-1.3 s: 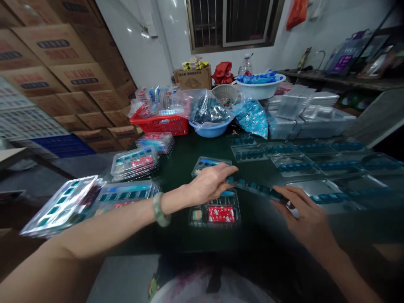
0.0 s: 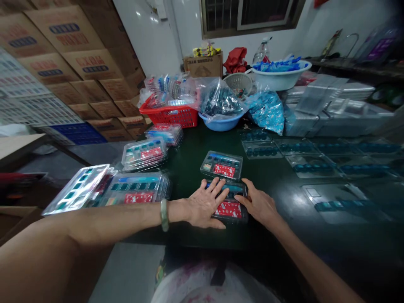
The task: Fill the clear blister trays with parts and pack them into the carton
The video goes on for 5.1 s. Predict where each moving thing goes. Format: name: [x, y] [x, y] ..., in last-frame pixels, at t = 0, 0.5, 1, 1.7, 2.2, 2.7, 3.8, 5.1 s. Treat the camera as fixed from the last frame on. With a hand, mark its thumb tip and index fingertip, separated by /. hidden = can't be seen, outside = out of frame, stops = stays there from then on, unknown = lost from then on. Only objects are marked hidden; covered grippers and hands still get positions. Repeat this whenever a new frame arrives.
clear blister lid with teal pockets: [225, 202] [224, 193] [222, 165] [214, 199] [210, 190] stops
clear blister tray with red and blue parts: [225, 206] [224, 196] [222, 167] [214, 201] [210, 192] stops
closed blister pack with red and blue parts: [222, 166] [222, 166] [222, 166] [205, 209] hidden hidden hidden hidden
stack of open filled blister trays: [164, 135] [164, 135] [164, 135] [164, 135] [164, 135] [174, 136] [195, 138] [195, 138]
clear blister tray with red and blue parts: hidden hidden hidden hidden hidden hidden [195, 134] [250, 158]
clear blister lid with teal pockets: [261, 149] [261, 149] [261, 149] [261, 149] [261, 149] [261, 149] [258, 153] [318, 167]
left hand: [226, 229]/[230, 190] [212, 210]/[233, 170] [216, 182]/[233, 151] [204, 222]/[225, 175] unknown
right hand: [239, 194]/[241, 181] [256, 195]/[255, 182] [252, 188]/[251, 179] [237, 216]/[230, 201] [236, 176]/[236, 172] [245, 177]/[245, 175] [265, 164]/[262, 167] [315, 188]/[309, 194]

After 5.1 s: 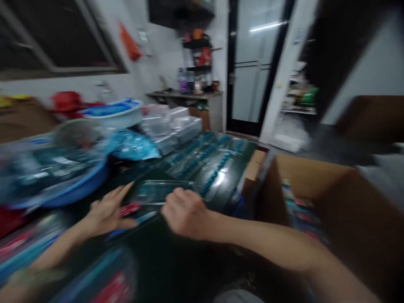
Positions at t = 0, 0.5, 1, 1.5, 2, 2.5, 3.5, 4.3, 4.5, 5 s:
clear blister tray with red and blue parts: [131, 215] [106, 237] [106, 237] [106, 237] [106, 237] [106, 237] [128, 225] [95, 242] [59, 268] [47, 291]
clear blister lid with teal pockets: [163, 194] [140, 225] [125, 211] [128, 220] [124, 213] [91, 213] [130, 220] [102, 234] [76, 253] [64, 271]
left hand: [139, 216]/[137, 182] [102, 246]/[112, 229] [76, 236]/[86, 220] [105, 223]/[99, 232] [100, 211]/[103, 212] [70, 210]/[59, 200] [142, 233]/[150, 196] [115, 253]/[116, 202] [96, 275]/[70, 219] unknown
right hand: [166, 214]/[169, 219] [158, 242]/[152, 245] [154, 206]/[152, 190] [147, 200]/[151, 195] [143, 210]/[145, 208] [106, 218]/[108, 224] [167, 220]/[161, 214] [167, 218]/[163, 210] [142, 248]/[140, 227] [90, 293]/[98, 243]

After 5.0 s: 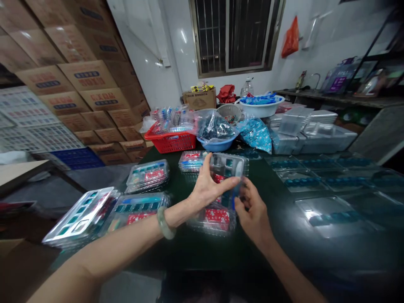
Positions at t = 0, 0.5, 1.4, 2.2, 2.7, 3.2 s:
clear blister lid with teal pockets: [213, 215] [213, 215] [214, 211] [194, 192] stops
clear blister tray with red and blue parts: [213, 218] [213, 218] [215, 214] [194, 195] stops
closed blister pack with red and blue parts: hidden hidden [214, 220] [193, 201] stops
clear blister tray with red and blue parts: [225, 179] [225, 194] [264, 198] [250, 190] [249, 191] [243, 201]
clear blister lid with teal pockets: [226, 177] [225, 191] [264, 195] [250, 188] [249, 189] [243, 199]
right hand: [236, 197]/[242, 177] [239, 188]/[233, 175] [274, 191]/[272, 187] [252, 200]/[254, 180] [253, 202]/[253, 179] [251, 216]/[246, 188]

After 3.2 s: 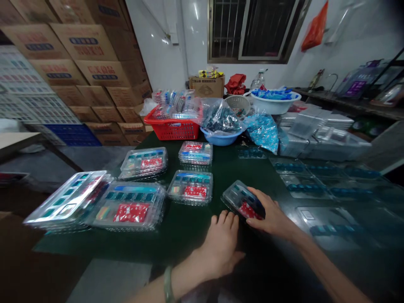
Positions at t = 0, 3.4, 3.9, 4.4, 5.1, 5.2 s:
bunch of small beige and green erasers: hidden hidden [219, 135] [219, 134] [229, 130] [229, 129]
left hand: [244, 257]/[240, 219] [222, 117]/[220, 116] [223, 114]/[220, 114] [222, 114]/[219, 113] [223, 120]/[221, 118] [224, 123]/[222, 121]
right hand: [250, 219]/[248, 189] [218, 133]/[219, 131] [218, 132]/[219, 130] [217, 134]/[218, 132] [226, 124]/[227, 126] [229, 123]/[230, 125]

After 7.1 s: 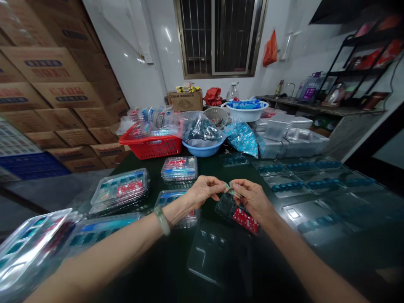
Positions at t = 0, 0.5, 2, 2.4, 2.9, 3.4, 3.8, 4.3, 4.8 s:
small beige and green eraser: [227, 187] [227, 190] [221, 193] [214, 190] [218, 197] [221, 200] [219, 200] [217, 198] [219, 203]
bunch of small beige and green erasers: [234, 193] [235, 194] [225, 202] [224, 206] stops
left hand: [227, 186]/[226, 189] [229, 188]/[224, 189] [222, 189]/[218, 190] [219, 188]/[214, 185] [223, 194]/[218, 193] [228, 198]/[222, 197] [223, 199]/[218, 197] [218, 197]/[215, 194] [222, 200]/[218, 200]
right hand: [234, 184]/[232, 184] [234, 184]/[231, 184] [223, 192]/[222, 196] [225, 199]/[221, 196] [226, 201]/[222, 199] [224, 199]/[224, 200] [227, 199]/[225, 199] [230, 203]/[229, 199] [227, 204]/[229, 201]

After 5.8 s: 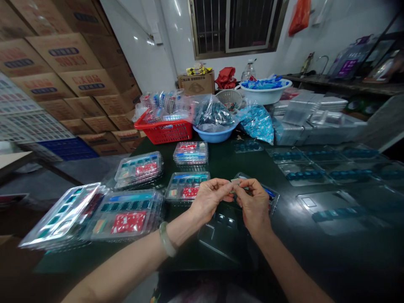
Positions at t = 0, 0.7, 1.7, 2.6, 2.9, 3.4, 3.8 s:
bunch of small beige and green erasers: [237, 183] [272, 169] [262, 189] [230, 152] [212, 133] hidden hidden
left hand: [236, 185]/[232, 186] [242, 179]/[240, 177] [234, 185]/[235, 184] [227, 184]/[229, 181] [198, 165]/[205, 161] [194, 166]/[199, 164] [197, 142]/[203, 148]
right hand: [234, 185]/[240, 188] [268, 175]/[278, 178] [263, 192]/[268, 192] [219, 143]/[221, 146] [204, 127]/[205, 128] [207, 127]/[208, 127] [214, 121]/[217, 114]

